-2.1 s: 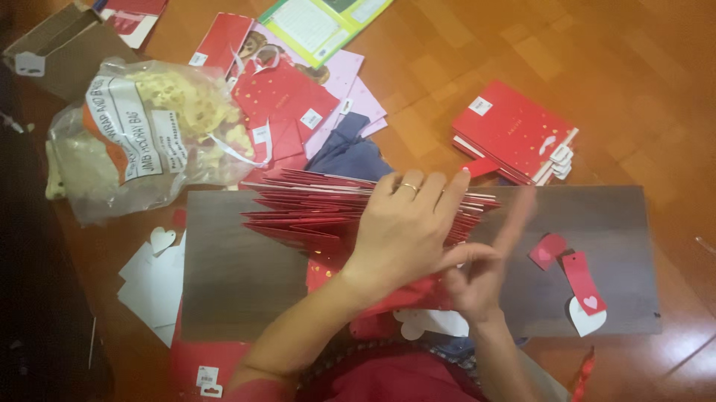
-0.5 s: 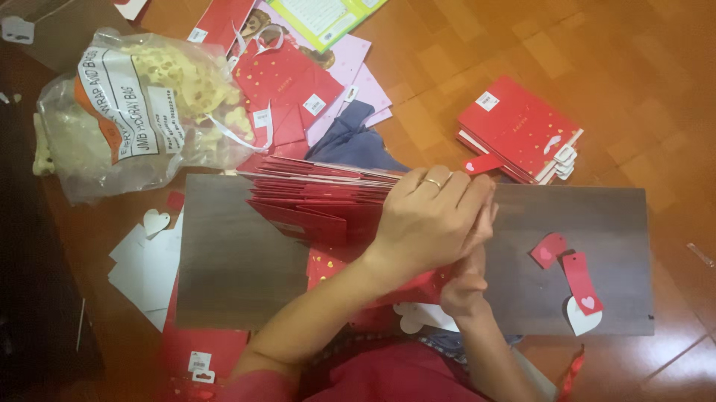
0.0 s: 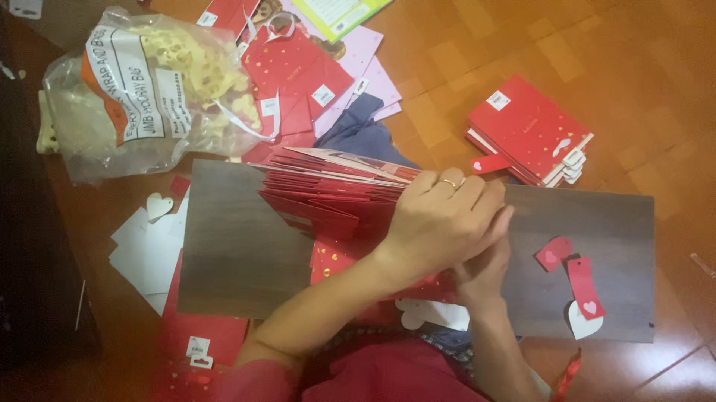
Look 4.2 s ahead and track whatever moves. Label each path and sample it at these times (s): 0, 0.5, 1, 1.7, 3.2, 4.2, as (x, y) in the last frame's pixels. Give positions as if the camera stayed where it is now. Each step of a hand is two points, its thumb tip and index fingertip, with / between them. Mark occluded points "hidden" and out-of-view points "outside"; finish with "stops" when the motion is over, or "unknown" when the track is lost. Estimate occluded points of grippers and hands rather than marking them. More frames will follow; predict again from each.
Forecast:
stack of red Valentine's gift bags: (364, 199) (321, 192) (230, 246) (207, 227) stops
stack of red Valentine's gift bags: (528, 131) (528, 131) (528, 131) (528, 131) (517, 124) (506, 120)
left hand: (503, 204)/(488, 194) (458, 218)/(437, 219) (324, 175)/(312, 187) (440, 197)/(419, 166) (480, 173)/(489, 157) (465, 179)/(489, 153)
right hand: (441, 242)/(491, 203) (413, 261)/(447, 228) (449, 255)/(481, 226) (452, 220)/(482, 191) (499, 158)/(505, 153) (504, 145)/(513, 129)

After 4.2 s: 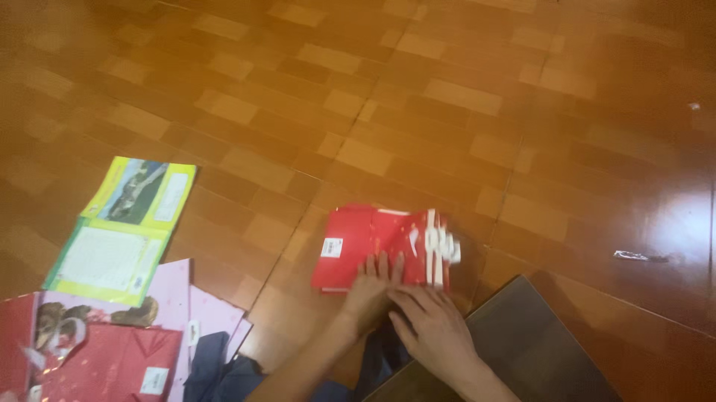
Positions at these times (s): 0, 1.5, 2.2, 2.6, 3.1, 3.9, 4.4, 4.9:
stack of red Valentine's gift bags: (380, 248) outside outside outside outside outside outside outside
left hand: (391, 297)/(395, 258) outside outside outside outside outside outside outside
right hand: (388, 312)/(386, 286) outside outside outside outside (319, 359)/(316, 323) outside/(325, 373) outside/(321, 375)

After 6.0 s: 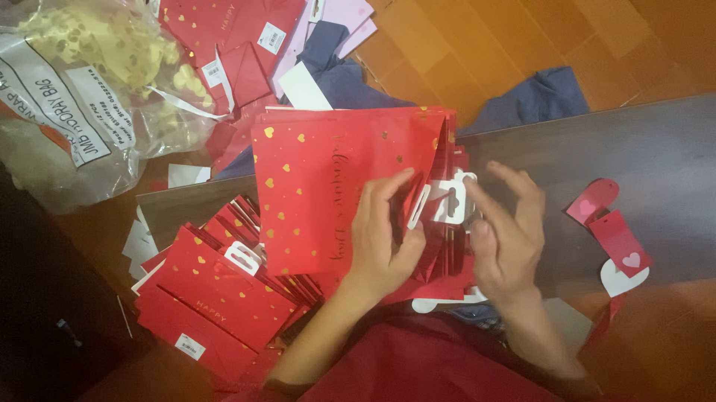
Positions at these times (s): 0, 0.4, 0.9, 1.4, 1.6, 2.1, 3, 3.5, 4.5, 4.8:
left hand: (418, 223)/(406, 169) (408, 224)/(391, 158) (412, 220)/(395, 162) (398, 224)/(383, 164) (393, 225)/(374, 173) (391, 237)/(362, 207) (398, 234)/(376, 202) (401, 232)/(383, 201) (428, 227)/(400, 179) (427, 230)/(390, 170)
right hand: (480, 219)/(469, 182) (503, 234)/(461, 196) (480, 237)/(453, 207) (488, 243)/(449, 216) (441, 245)/(427, 224) (446, 233)/(438, 223) (441, 229)/(427, 196) (440, 232)/(433, 192) (450, 243)/(452, 200) (424, 255)/(424, 214)

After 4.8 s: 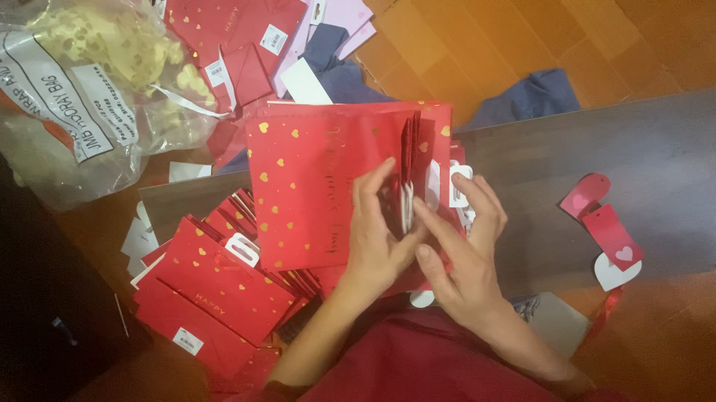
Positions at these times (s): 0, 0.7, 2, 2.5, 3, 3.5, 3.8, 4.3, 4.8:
left hand: (424, 222)/(387, 163) (438, 225)/(404, 163) (404, 240)/(375, 207) (405, 238)/(383, 217) (415, 225)/(394, 193) (440, 229)/(399, 174) (413, 224)/(383, 165) (409, 218)/(378, 169) (410, 218)/(386, 167)
right hand: (421, 246)/(421, 206) (437, 249)/(442, 196) (429, 213)/(420, 196) (423, 231)/(410, 210) (462, 212)/(461, 182) (435, 244)/(442, 199) (439, 242)/(436, 206) (428, 234)/(458, 178) (425, 241)/(459, 179)

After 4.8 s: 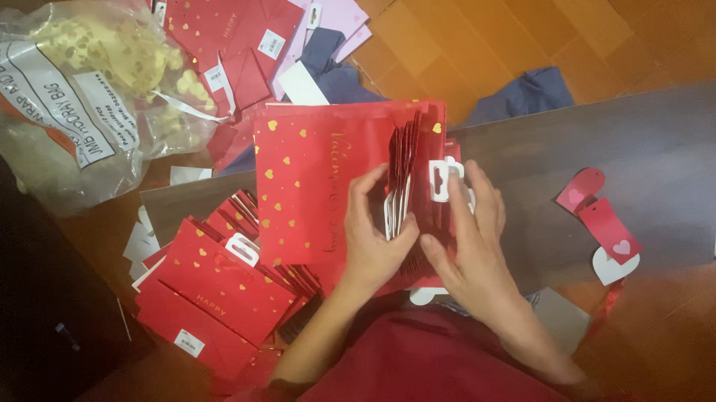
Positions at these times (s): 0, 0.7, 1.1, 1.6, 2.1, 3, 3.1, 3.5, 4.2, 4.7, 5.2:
left hand: (408, 217)/(383, 166) (408, 220)/(381, 160) (415, 221)/(382, 159) (406, 225)/(370, 153) (403, 222)/(371, 155) (407, 224)/(368, 149) (401, 219)/(361, 150) (393, 216)/(358, 149) stops
right hand: (423, 238)/(456, 176) (411, 248)/(436, 188) (404, 270)/(421, 209) (416, 258)/(425, 201) (420, 245)/(423, 199) (413, 246)/(416, 203) (416, 242)/(423, 194) (424, 238)/(432, 188) (426, 216)/(430, 178) (453, 194)/(452, 160) (450, 190)/(445, 168)

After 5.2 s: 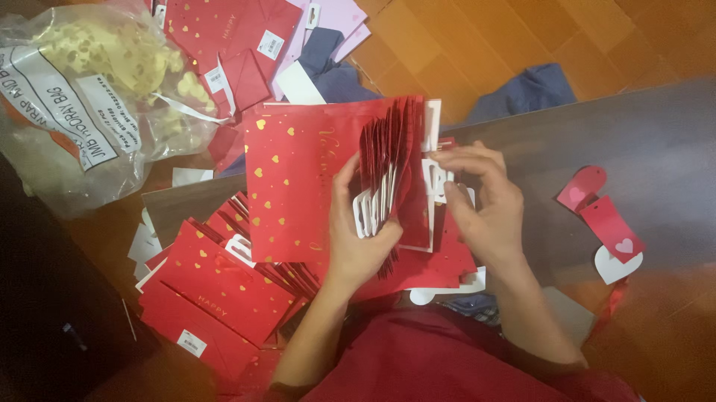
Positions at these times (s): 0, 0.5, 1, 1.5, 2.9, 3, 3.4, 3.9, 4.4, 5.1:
left hand: (388, 218)/(357, 153) (388, 219)/(359, 153) (408, 218)/(370, 154) (403, 219)/(374, 146) (404, 220)/(378, 163) (400, 220)/(372, 165) (411, 219)/(396, 163) (425, 233)/(405, 158) (400, 223)/(361, 152) (395, 223)/(364, 150)
right hand: (449, 188)/(444, 166) (448, 181)/(450, 149) (435, 191)/(429, 157) (437, 195)/(425, 167) (448, 215)/(436, 196) (449, 213)/(440, 189) (436, 215)/(444, 165) (440, 215)/(443, 169) (432, 215)/(437, 169) (438, 213)/(440, 167)

